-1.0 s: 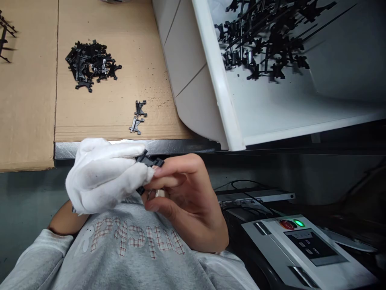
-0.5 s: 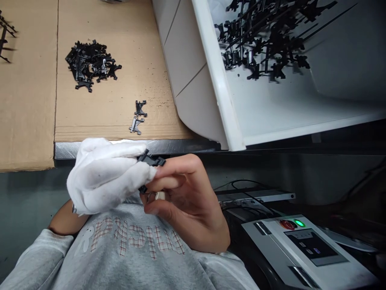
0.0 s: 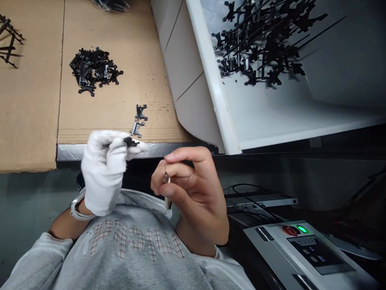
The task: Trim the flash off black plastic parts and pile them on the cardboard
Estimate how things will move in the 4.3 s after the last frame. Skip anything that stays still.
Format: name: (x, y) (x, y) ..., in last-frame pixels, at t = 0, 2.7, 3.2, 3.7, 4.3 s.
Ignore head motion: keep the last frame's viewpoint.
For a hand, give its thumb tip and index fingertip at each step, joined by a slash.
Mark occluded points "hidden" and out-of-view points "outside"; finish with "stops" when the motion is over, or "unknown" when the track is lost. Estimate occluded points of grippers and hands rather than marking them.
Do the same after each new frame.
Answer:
utility knife: (168, 190) hidden hidden (241, 200) hidden
black plastic part: (128, 143) hidden hidden (82, 92) (82, 92)
black plastic part: (137, 129) (137, 129) (137, 129) (133, 124) (148, 123)
left hand: (129, 130)/(121, 141) (76, 82)/(76, 85) (125, 99)/(124, 92) (124, 128)/(127, 122) (170, 126)/(128, 154)

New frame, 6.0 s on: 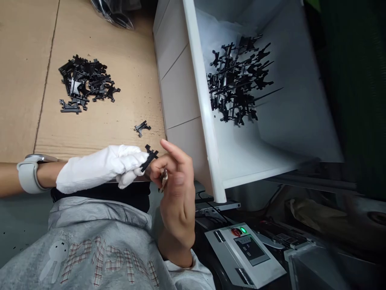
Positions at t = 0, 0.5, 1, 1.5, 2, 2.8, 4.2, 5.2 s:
utility knife: (164, 177) (152, 168) (149, 169) (150, 171) (153, 176) hidden hidden hidden
black plastic part: (149, 159) (147, 159) (144, 162) (143, 165) (145, 167) stops
left hand: (144, 166)/(122, 182) (144, 159)/(120, 183) (148, 161)/(123, 184) (146, 163)/(120, 187) (155, 165)/(121, 190) (164, 171)/(121, 189) (152, 163)/(123, 185) unknown
right hand: (161, 169)/(158, 142) (142, 172)/(154, 149) (139, 175)/(148, 156) (139, 175)/(146, 161) (139, 179)/(148, 166) (139, 181)/(148, 164) (136, 181)/(149, 162) (141, 177)/(147, 168)

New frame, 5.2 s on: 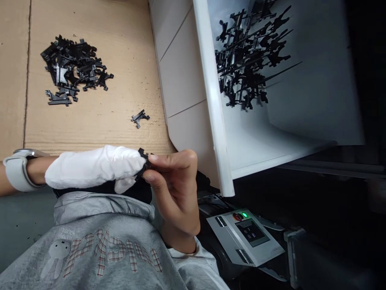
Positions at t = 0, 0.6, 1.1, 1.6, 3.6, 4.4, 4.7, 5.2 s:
utility knife: hidden (154, 172) (154, 177) (149, 178) hidden hidden hidden hidden
right hand: (139, 172)/(144, 163) (145, 175)/(161, 155) (147, 178)/(157, 163) (142, 182)/(151, 166) (140, 182)/(158, 160) (140, 178)/(152, 159) (139, 178)/(151, 160) (139, 175)/(149, 161)

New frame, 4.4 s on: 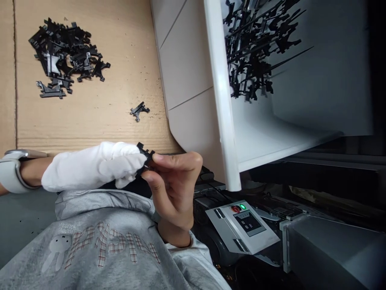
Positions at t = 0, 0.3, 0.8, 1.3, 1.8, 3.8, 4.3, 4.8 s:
utility knife: hidden hidden hidden hidden (160, 175) (153, 166) (158, 170) (157, 172)
black plastic part: (145, 158) (145, 158) (144, 158) (144, 157) (146, 153) (145, 149) (146, 152) (146, 153)
left hand: (141, 160)/(126, 175) (141, 159)/(122, 172) (148, 160)/(124, 175) (151, 160)/(123, 174) (149, 157)/(128, 170) (144, 155)/(124, 165) (147, 159)/(131, 167) unknown
right hand: (140, 173)/(153, 152) (139, 174)/(151, 154) (138, 170)/(149, 155) (137, 171)/(150, 152) (157, 165)/(157, 148) (144, 172)/(154, 167) (132, 172)/(151, 160) (121, 179)/(142, 175)

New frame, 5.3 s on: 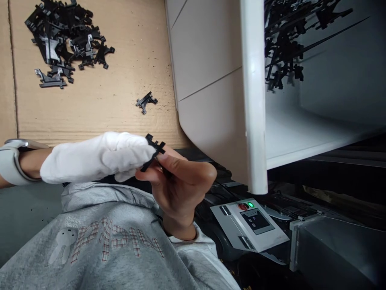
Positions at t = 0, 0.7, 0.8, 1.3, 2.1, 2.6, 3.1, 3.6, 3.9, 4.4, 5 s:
utility knife: hidden hidden hidden (165, 169) (164, 171) (162, 166) (157, 162) (160, 157) (164, 157) (169, 177) (180, 224)
black plastic part: (154, 151) (153, 150) (154, 149) (156, 152) (156, 150) (150, 136) (152, 144) (154, 118) hidden hidden hidden
right hand: (128, 174)/(145, 177) (127, 175)/(129, 177) (125, 175)/(132, 180) (130, 169)/(155, 168) (127, 172)/(148, 165) (175, 161)/(180, 152) (155, 157)/(166, 152) (163, 139)/(169, 136) (168, 128)/(169, 124) (168, 140)/(183, 108) (176, 178)/(182, 131)

